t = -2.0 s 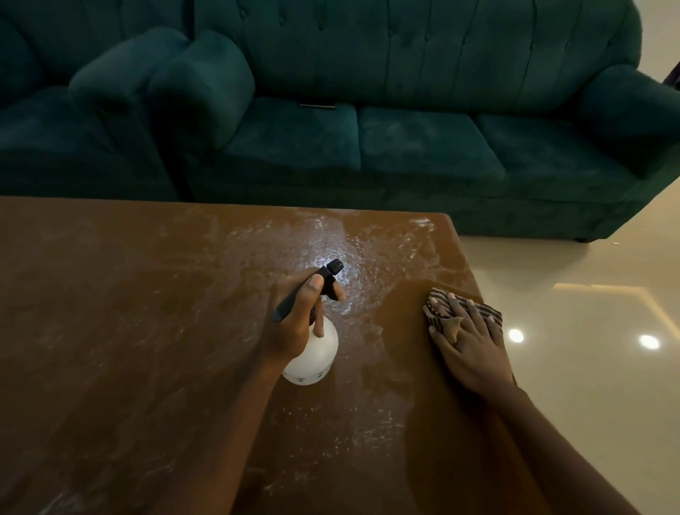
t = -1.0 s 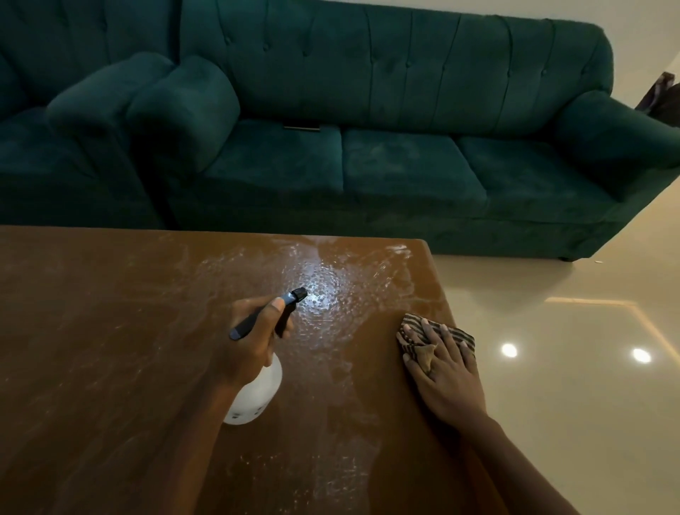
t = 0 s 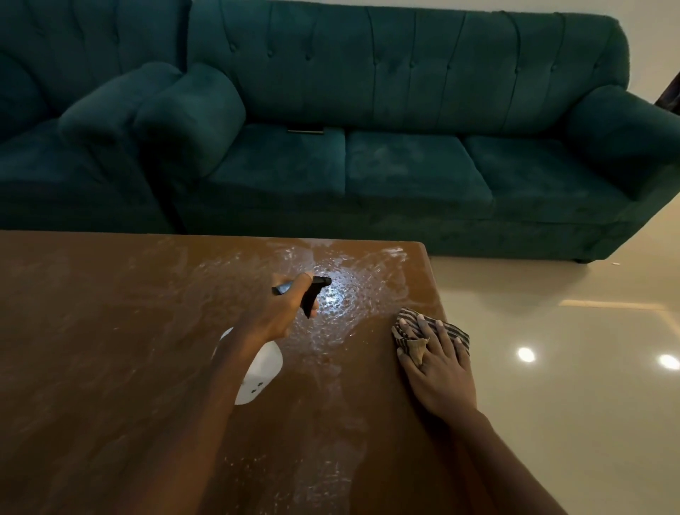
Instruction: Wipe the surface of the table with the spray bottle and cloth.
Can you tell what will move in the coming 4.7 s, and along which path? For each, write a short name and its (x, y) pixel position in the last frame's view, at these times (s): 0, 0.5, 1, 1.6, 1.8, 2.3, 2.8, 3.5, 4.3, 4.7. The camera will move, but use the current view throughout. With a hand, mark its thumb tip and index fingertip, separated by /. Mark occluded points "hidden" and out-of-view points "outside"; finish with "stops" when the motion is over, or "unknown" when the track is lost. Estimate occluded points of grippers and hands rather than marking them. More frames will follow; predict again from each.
white spray bottle with black trigger: (268, 342) (265, 339) (267, 334) (287, 301) (283, 302) (278, 297) (277, 298) (257, 305) (201, 297) (192, 296)
brown striped cloth: (428, 336) (432, 323) (379, 305) (427, 315) (428, 303) (363, 260) (412, 248) (375, 271) (374, 269) (373, 260)
left hand: (306, 269)/(314, 307) (318, 273)/(316, 307) (311, 267)/(315, 299) (335, 241)/(334, 267) (326, 241)/(326, 266) (296, 227)/(313, 255) (295, 228)/(310, 254) (289, 237)/(294, 260) (244, 237)/(245, 256) (227, 233)/(234, 253)
right hand: (402, 349)/(405, 319) (406, 332)/(415, 304) (359, 321)/(357, 295) (405, 329)/(409, 301) (405, 315)/(411, 289) (338, 269)/(343, 252) (388, 252)/(397, 240) (350, 279)/(356, 261) (351, 278)/(357, 259) (345, 266)/(356, 249)

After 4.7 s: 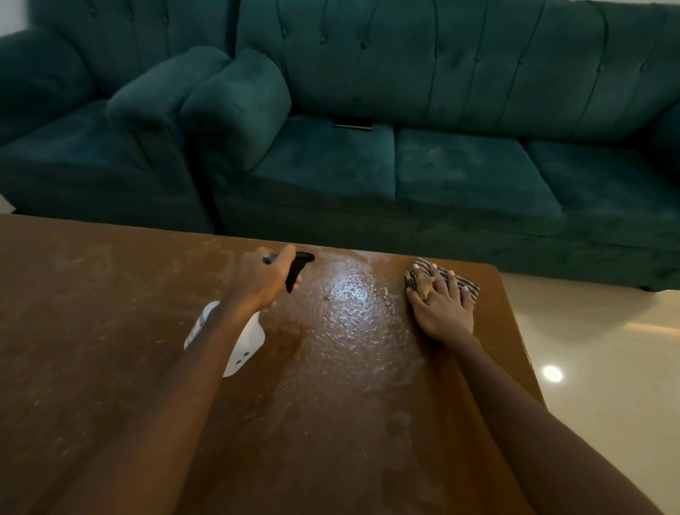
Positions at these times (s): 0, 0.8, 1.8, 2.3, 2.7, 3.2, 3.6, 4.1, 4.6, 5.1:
white spray bottle with black trigger: (246, 316) (239, 320) (229, 443) (187, 470) (172, 464) (175, 442) (177, 440) (179, 456) outside outside
brown striped cloth: (441, 284) (421, 281) (442, 347) (445, 362) (445, 372) stops
left hand: (289, 246)/(294, 269) (269, 242)/(281, 271) (294, 347)/(299, 385) (258, 363)/(264, 408) (250, 363)/(254, 396) (247, 350)/(247, 378) (257, 351)/(259, 387) (255, 356)/(264, 400) (97, 413)/(158, 466) (71, 430)/(145, 464)
right hand: (409, 288)/(420, 268) (394, 288)/(403, 268) (409, 363)/(412, 330) (408, 375)/(418, 343) (408, 382)/(419, 348) stops

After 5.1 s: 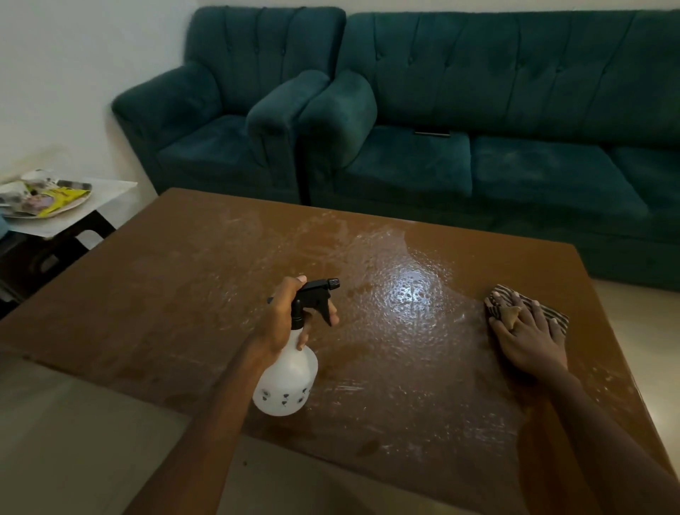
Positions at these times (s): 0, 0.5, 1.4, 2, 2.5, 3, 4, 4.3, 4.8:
white spray bottle with black trigger: (290, 350) (295, 347) (313, 349) (253, 420) outside outside (307, 339) (306, 335) (295, 339)
brown striped cloth: (525, 312) (525, 312) (475, 313) (474, 310) (474, 311) (475, 311) (493, 309) (455, 274) (474, 307)
left hand: (302, 277)/(334, 309) (310, 272)/(335, 309) (344, 273)/(356, 316) (258, 337)/(292, 361) (254, 437)/(282, 464) (249, 435)/(276, 465) (357, 268)/(357, 303) (342, 261)/(352, 294) (326, 264)/(339, 299)
right hand: (493, 318)/(501, 300) (492, 319)/(501, 300) (446, 322)/(451, 303) (447, 322)/(450, 299) (447, 325)/(452, 303) (447, 325)/(453, 302) (467, 316)/(472, 291) (426, 277)/(436, 263) (453, 319)/(454, 295)

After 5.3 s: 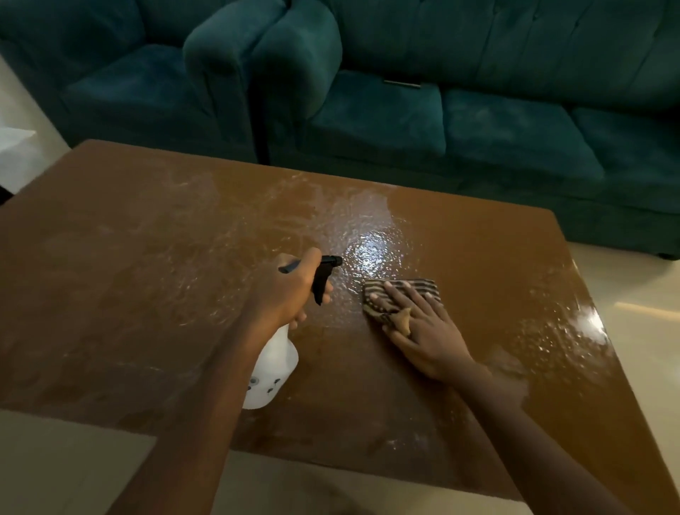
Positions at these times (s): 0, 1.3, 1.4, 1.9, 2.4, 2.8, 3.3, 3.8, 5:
white spray bottle with black trigger: (276, 338) outside outside outside outside outside outside outside (132, 478)
brown striped cloth: (401, 303) (513, 362) (517, 369) (520, 377) (411, 409) (522, 432) (462, 397) (353, 432) (416, 332)
left hand: (315, 248)/(331, 289) (391, 458)/(393, 469) (393, 454)/(399, 469) (366, 453)/(382, 479) (305, 460)/(338, 490) (309, 464)/(332, 482) (260, 472)/(283, 511) (180, 469)/(216, 492) (160, 352)/(201, 390)
right hand: (387, 326)/(377, 294) (487, 381)/(484, 344) (490, 384)/(488, 346) (491, 389)/(493, 351) (383, 438)/(376, 386) (489, 452)/(494, 406) (425, 414)/(432, 369) (330, 476)/(318, 422) (386, 344)/(394, 310)

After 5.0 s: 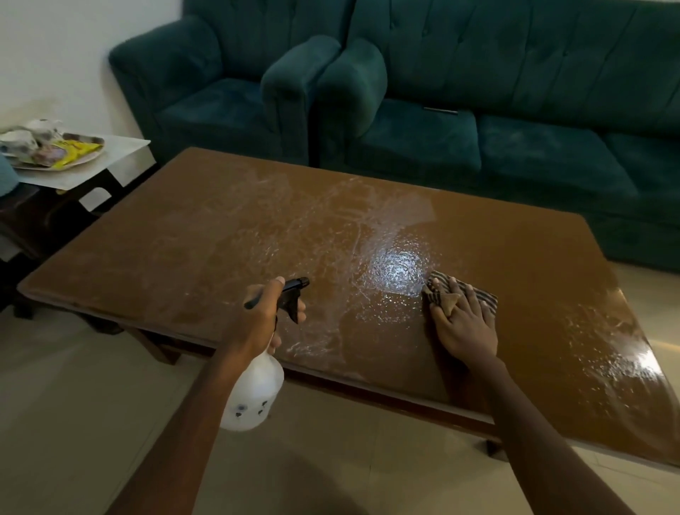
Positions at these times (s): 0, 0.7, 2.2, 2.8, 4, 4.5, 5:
white spray bottle with black trigger: (258, 361) (297, 290) (302, 227) (332, 214) (321, 208) (264, 200) (246, 197)
brown striped cloth: (459, 297) (431, 270) (374, 224) (455, 223) (410, 193) (399, 202) (394, 199)
left hand: (280, 275)/(302, 310) (311, 212)/(334, 247) (304, 166)/(327, 193) (353, 161)/(363, 190) (321, 153)/(342, 177) (287, 144)/(300, 179) (265, 142)/(281, 173)
right hand: (434, 305)/(440, 281) (410, 282)/(408, 266) (355, 234)/(355, 216) (437, 228)/(441, 217) (388, 194)/(394, 188) (375, 201)/(387, 192) (372, 198)/(385, 190)

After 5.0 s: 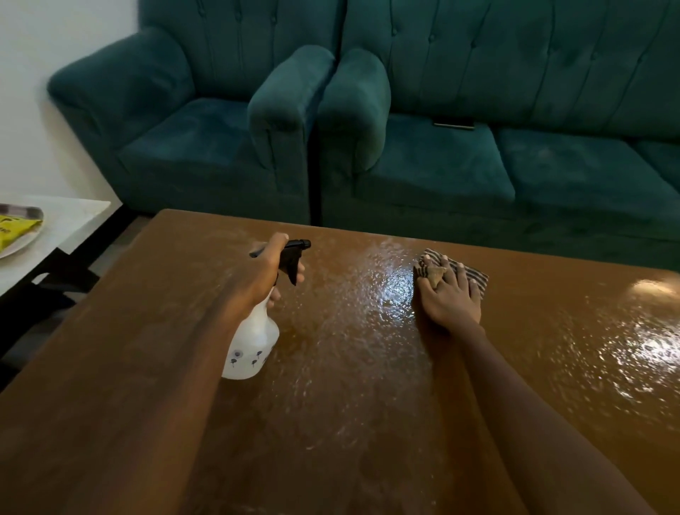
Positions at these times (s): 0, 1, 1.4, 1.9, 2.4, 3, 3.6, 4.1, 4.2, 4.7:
white spray bottle with black trigger: (257, 316) (241, 323) (194, 335) (173, 340) (182, 394) (154, 475) (46, 486) (34, 501) (29, 503) (24, 512)
brown striped cloth: (449, 275) (419, 275) (416, 281) (305, 301) (388, 319) (417, 368) (373, 360) (303, 417) (335, 393) (267, 418)
left hand: (279, 234)/(302, 268) (276, 240)/(293, 273) (247, 258)/(254, 298) (210, 254)/(234, 293) (213, 293)/(244, 332) (212, 353)/(239, 406) (128, 368)/(147, 421) (106, 373)/(135, 424) (102, 375)/(128, 429) (101, 384)/(124, 445)
right hand: (421, 276)/(432, 258) (394, 284)/(397, 261) (389, 286)/(399, 267) (281, 320)/(286, 291) (350, 327)/(364, 297) (387, 381)/(393, 345) (338, 366)/(358, 334) (286, 456)/(287, 404) (309, 414)/(320, 371) (258, 450)/(239, 415)

